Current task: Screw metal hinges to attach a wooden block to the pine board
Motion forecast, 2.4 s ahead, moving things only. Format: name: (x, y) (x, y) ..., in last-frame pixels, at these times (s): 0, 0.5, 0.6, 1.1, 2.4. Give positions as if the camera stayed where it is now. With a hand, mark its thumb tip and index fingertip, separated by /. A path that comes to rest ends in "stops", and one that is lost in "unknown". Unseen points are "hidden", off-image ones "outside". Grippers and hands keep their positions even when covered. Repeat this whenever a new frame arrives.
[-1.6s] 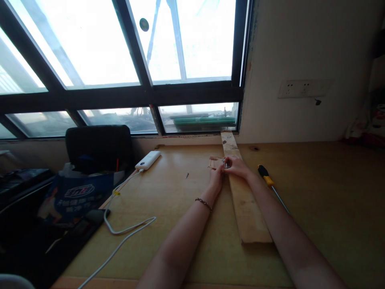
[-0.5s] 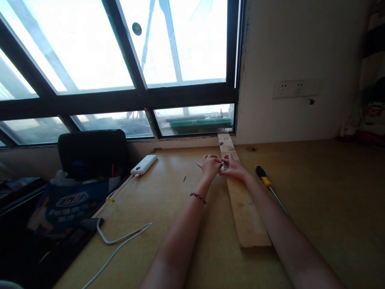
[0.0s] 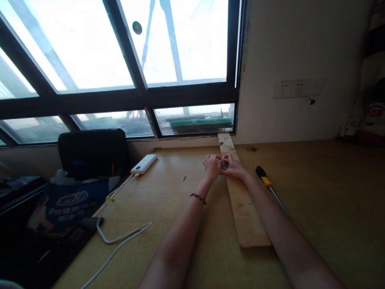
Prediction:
small dark screw: hidden hidden hidden (220, 164) (181, 176)
left hand: (222, 161)/(222, 161) (223, 163)/(218, 156) (222, 163)/(218, 158) (221, 163)/(221, 162) (183, 176)/(181, 177)

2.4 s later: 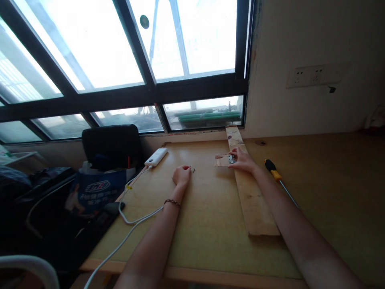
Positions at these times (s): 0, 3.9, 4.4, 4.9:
small wooden block: (221, 161) (183, 171) stops
left hand: (192, 168)/(190, 169) (187, 175)/(188, 171) (187, 171)/(188, 168) (224, 175)/(230, 167)

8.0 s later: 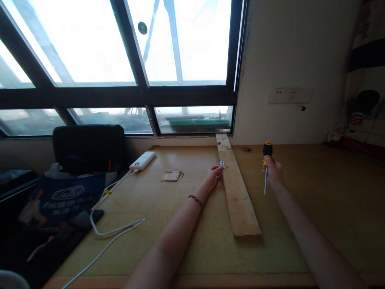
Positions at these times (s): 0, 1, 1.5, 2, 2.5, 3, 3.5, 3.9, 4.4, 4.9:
yellow and black screwdriver: (266, 161) (237, 146) stops
right hand: (264, 156)/(263, 160) (233, 143)/(238, 142) (231, 145)/(236, 143) (228, 146)/(236, 144) (230, 149)/(233, 147) (233, 146)/(236, 144) (230, 148)/(235, 144) (231, 144)/(237, 143) stops

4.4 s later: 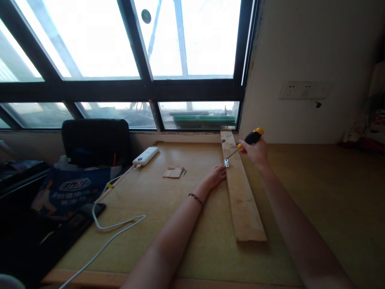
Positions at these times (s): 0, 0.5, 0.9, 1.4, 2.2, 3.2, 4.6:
yellow and black screwdriver: (244, 145) (242, 146) (241, 144) (242, 144) (241, 144) (241, 144) (255, 145)
right hand: (239, 140)/(248, 137) (237, 141)/(245, 138) (235, 145)/(240, 143) (237, 144)/(241, 141) (236, 143)/(239, 142) (237, 142)/(245, 138) (250, 148)/(251, 141)

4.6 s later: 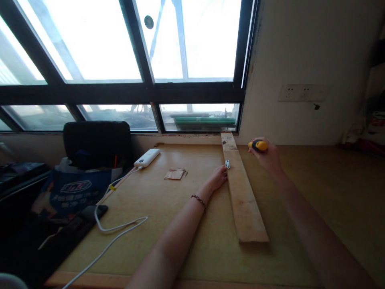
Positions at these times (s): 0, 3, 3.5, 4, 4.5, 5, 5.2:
yellow and black screwdriver: (256, 146) (275, 183) stops
left hand: (228, 168)/(231, 166) (227, 162)/(224, 161) (227, 163)/(228, 161) stops

